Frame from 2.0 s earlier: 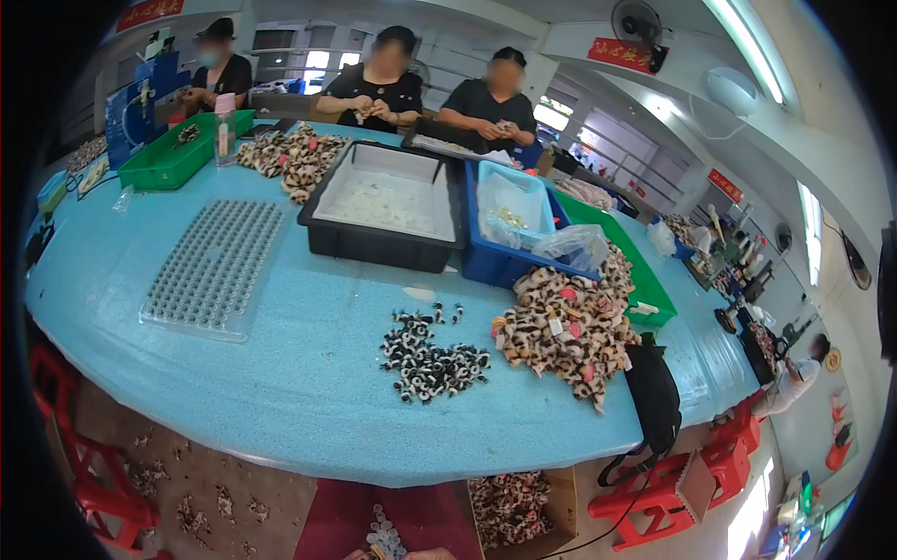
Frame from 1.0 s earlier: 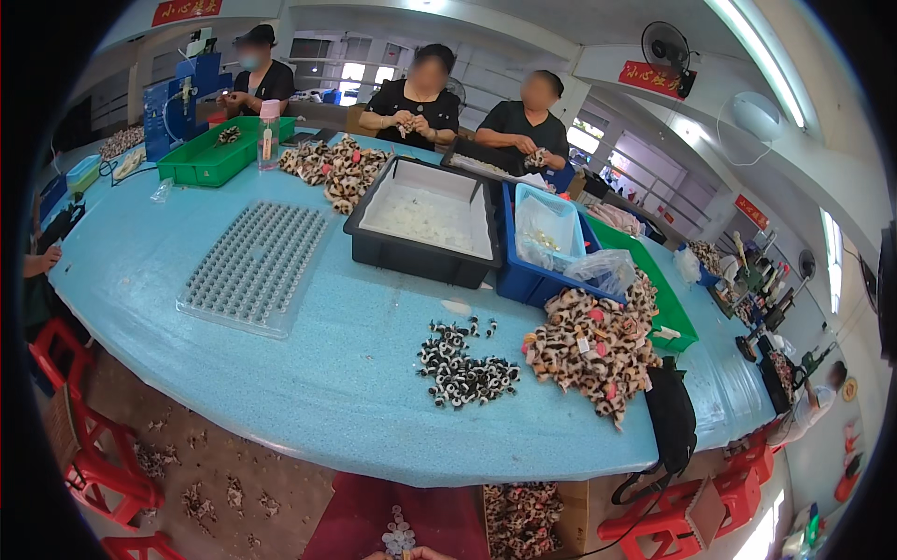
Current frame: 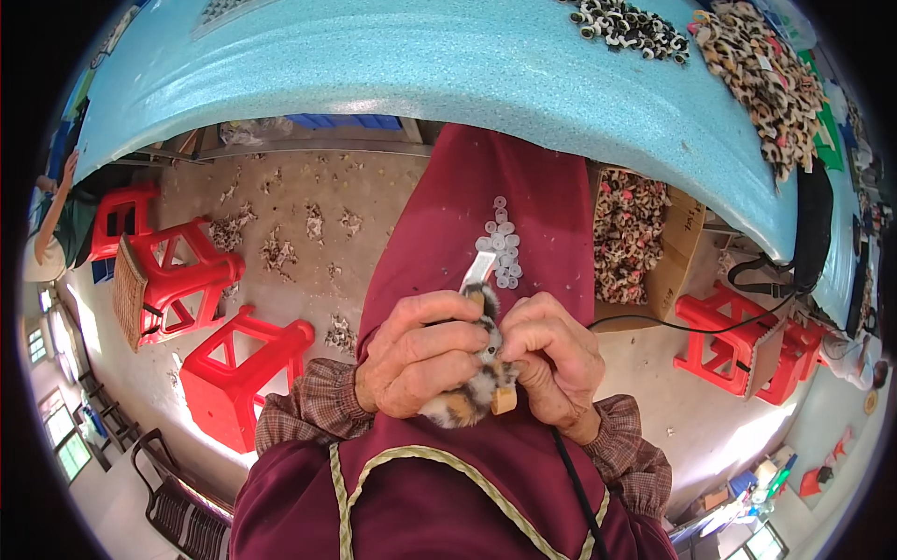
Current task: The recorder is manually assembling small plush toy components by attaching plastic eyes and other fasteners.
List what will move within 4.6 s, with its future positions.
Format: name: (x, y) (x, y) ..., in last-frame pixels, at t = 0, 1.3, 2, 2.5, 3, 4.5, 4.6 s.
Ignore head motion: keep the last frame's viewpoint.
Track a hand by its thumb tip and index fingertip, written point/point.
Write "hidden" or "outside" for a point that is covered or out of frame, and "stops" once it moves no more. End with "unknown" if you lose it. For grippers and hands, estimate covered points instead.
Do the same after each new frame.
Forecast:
leopard-print plush toy: (469, 378) (464, 400) (457, 345) (431, 308) (429, 319) (453, 345) (454, 346)
translucent plastic washer: hidden hidden hidden hidden (502, 204) (461, 306) (461, 306)
left hand: (473, 372)/(473, 354) (471, 403)/(468, 385) (475, 339)/(461, 314) (437, 312)/(438, 292) (440, 318)/(433, 298) (455, 347)/(453, 316) (455, 347)/(454, 317)
right hand: (498, 359)/(506, 346) (495, 395)/(508, 386) (499, 358)/(516, 361) (596, 252)/(594, 246) (511, 203)/(506, 192) (470, 309)/(463, 296) (471, 309)/(463, 297)

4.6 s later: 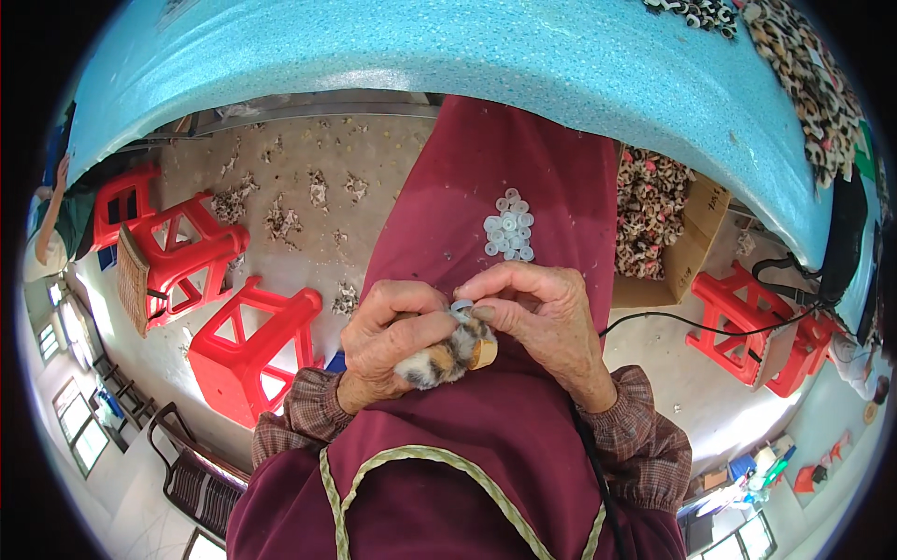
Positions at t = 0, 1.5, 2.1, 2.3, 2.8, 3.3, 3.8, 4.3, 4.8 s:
leopard-print plush toy: (451, 350) (470, 251) (494, 236) (496, 248) (497, 244) (513, 276) (502, 313) (508, 312) (511, 315)
left hand: (454, 349)/(452, 320) (474, 250)/(479, 241) (495, 253)/(506, 241) (494, 272)/(506, 266) (484, 257)/(501, 246) (494, 264)/(518, 253) (491, 266)/(512, 281) (497, 266)/(525, 281) (500, 263)/(527, 281)
right hand: (471, 309)/(464, 294) (493, 266)/(495, 269) (529, 244)/(536, 238) (524, 246)/(523, 247) (518, 266)/(506, 249) (547, 239)/(538, 237) (523, 264)/(509, 258) (525, 259)/(511, 258) (528, 262)/(515, 266)

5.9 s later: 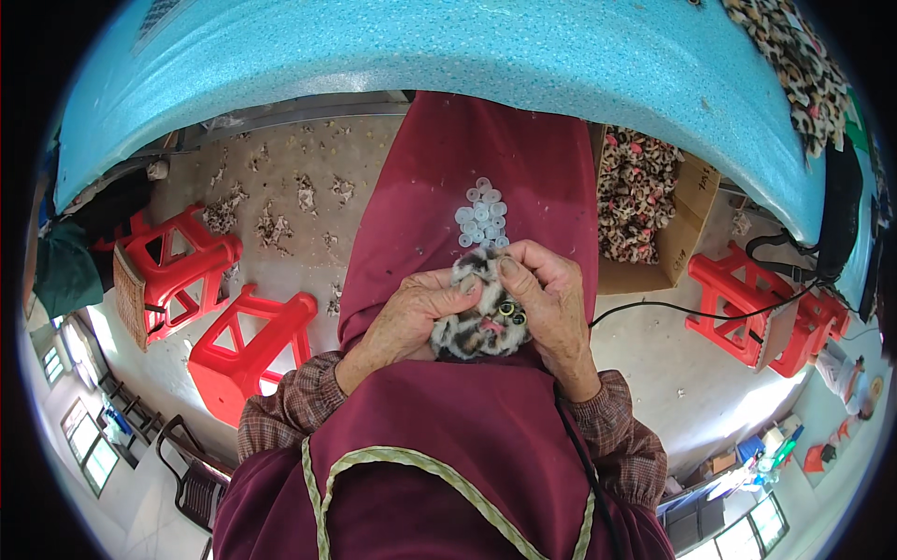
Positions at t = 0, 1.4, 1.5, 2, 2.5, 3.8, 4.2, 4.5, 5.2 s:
leopard-print plush toy: (481, 311) (502, 320) (502, 319) (500, 317) (501, 317) (471, 281) (464, 266) (455, 254) (457, 243)
black and white plastic toy eye: hidden hidden hidden hidden hidden hidden hidden (641, 3) (665, 15)
left hand: (473, 281)/(496, 280) (485, 295)/(513, 290) (487, 292)/(514, 288) (486, 284)/(508, 300) (487, 277)/(512, 305) (467, 272)/(480, 261) (454, 244)/(469, 237) (442, 235)/(455, 227) (443, 225)/(453, 227)
right hand: (497, 261)/(493, 269) (525, 269)/(511, 275) (524, 268)/(511, 274) (522, 267)/(511, 271) (521, 265)/(507, 271) (522, 254)/(525, 237) (684, 68)/(682, 54) (642, 16)/outside (652, 32)/(673, 10)

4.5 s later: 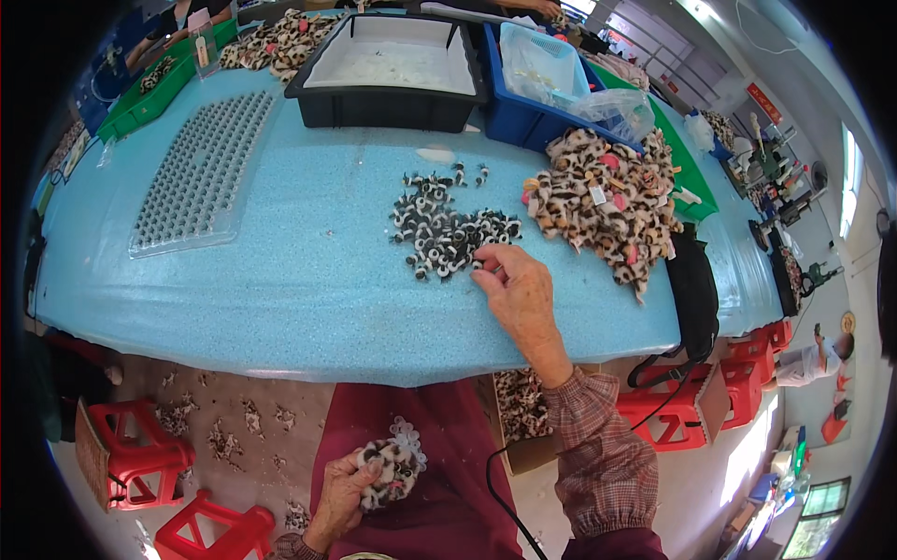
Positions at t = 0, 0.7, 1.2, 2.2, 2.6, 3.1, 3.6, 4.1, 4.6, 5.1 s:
leopard-print plush toy: (390, 472) (390, 464) (381, 461) (400, 468) (402, 475) (419, 468) (421, 475) (404, 510) (394, 534) (424, 543)
black and white plastic toy eye: (478, 265) (495, 268) (471, 335) (418, 472) hidden hidden hidden hidden hidden hidden
left hand: (378, 460)/(386, 454) (378, 454)/(385, 454) (362, 451)/(375, 444) (389, 454)/(406, 455) (401, 475)/(400, 467) (429, 484)/(423, 474) (426, 491)/(428, 472) (390, 508)/(396, 501) (388, 524)/(389, 519) (406, 534)/(415, 526)
right hand: (480, 275)/(481, 259) (488, 286)/(499, 261) (503, 277)/(503, 266) (425, 475)/(421, 462) (417, 475)/(416, 467) (428, 476)/(430, 479) (432, 463)/(429, 459) (420, 507)/(418, 499) (412, 549)/(412, 539) (409, 420)/(403, 412)

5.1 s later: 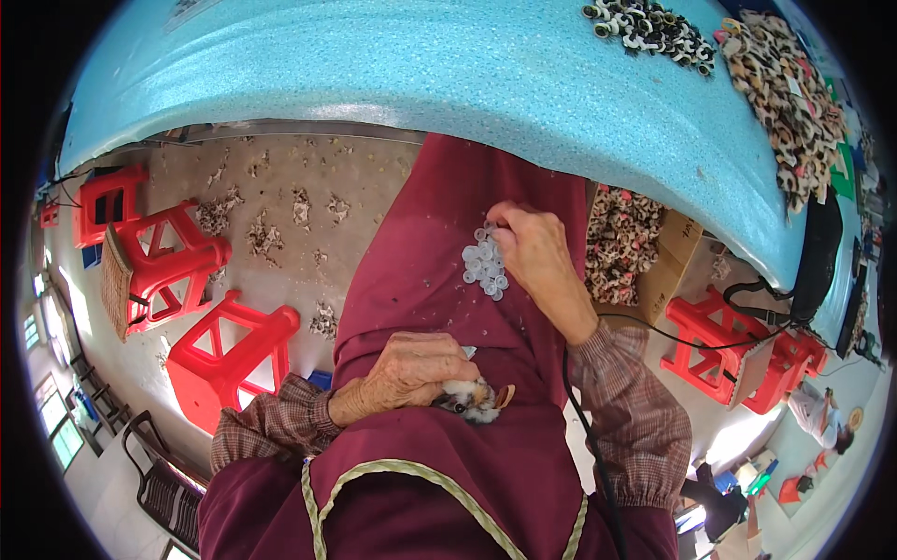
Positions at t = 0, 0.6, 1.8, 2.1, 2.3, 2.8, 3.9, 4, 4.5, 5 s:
leopard-print plush toy: (469, 398) (470, 395) (461, 390) (458, 379) (445, 362) (451, 330) (457, 308) (459, 332) (465, 309) (770, 228)
translucent plastic washer: (489, 230) (481, 241) (456, 358) (455, 349) hidden hidden hidden hidden hidden hidden
left hand: (451, 379)/(468, 373) (452, 376)/(465, 369) (441, 386)/(450, 371) (439, 369)/(449, 358) (424, 355)/(440, 326) (462, 340)/(462, 325) (453, 342)/(471, 320) (458, 357)/(481, 333) (476, 328)/(487, 295) (476, 332)/(482, 313)
right hand: (498, 229)/(494, 217) (494, 241)/(489, 230) (466, 361)/(458, 350) (467, 352)/(457, 345) (465, 345)/(454, 339) (487, 347)/(475, 339) (483, 317)/(483, 309) (476, 318)/(475, 317) (495, 323)/(490, 298) (820, 259)/(814, 248)

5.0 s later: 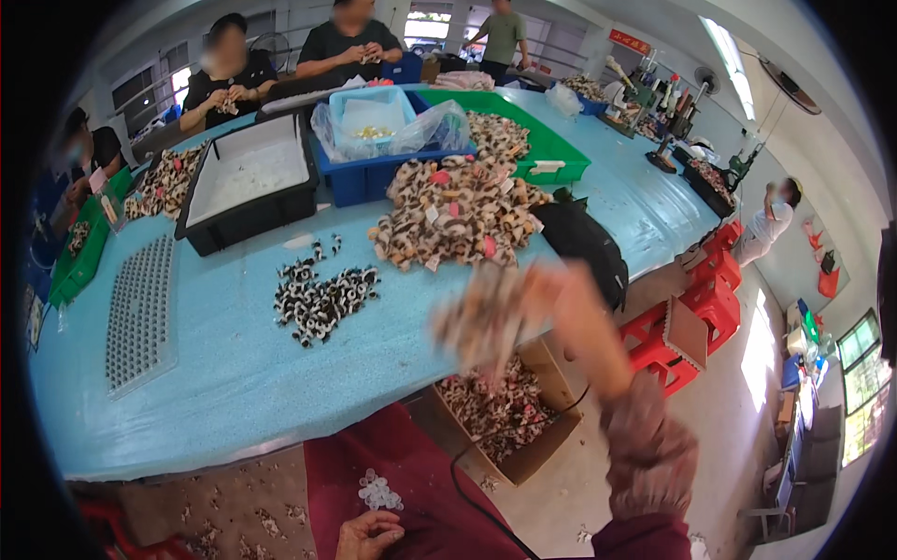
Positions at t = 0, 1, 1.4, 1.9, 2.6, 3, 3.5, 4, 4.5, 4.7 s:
leopard-print plush toy: (486, 319) (425, 233) (425, 233) hidden hidden hidden hidden hidden hidden hidden
leopard-print plush toy with pink patch: (493, 248) (493, 248) (513, 255) (400, 411) (357, 479) (360, 478) (364, 482) (360, 502) (361, 502) (364, 510)
left hand: (401, 529)/(398, 517) (384, 523)/(381, 513) (390, 520)/(386, 510) (387, 475)/(384, 459) (349, 480)/(360, 458) (348, 475)/(360, 463) (349, 471)/(361, 461) (359, 486)/(362, 476) (372, 500)/(356, 485) (376, 506)/(359, 493)
right hand: (523, 289)/(516, 289) (511, 208)/(505, 189) (521, 260)/(517, 236) (439, 419)/(438, 372) (384, 471)/(381, 461) (387, 478)/(389, 457) (388, 480)/(377, 451) (380, 498)/(372, 477) (375, 489)/(371, 480) (377, 500)/(376, 490)

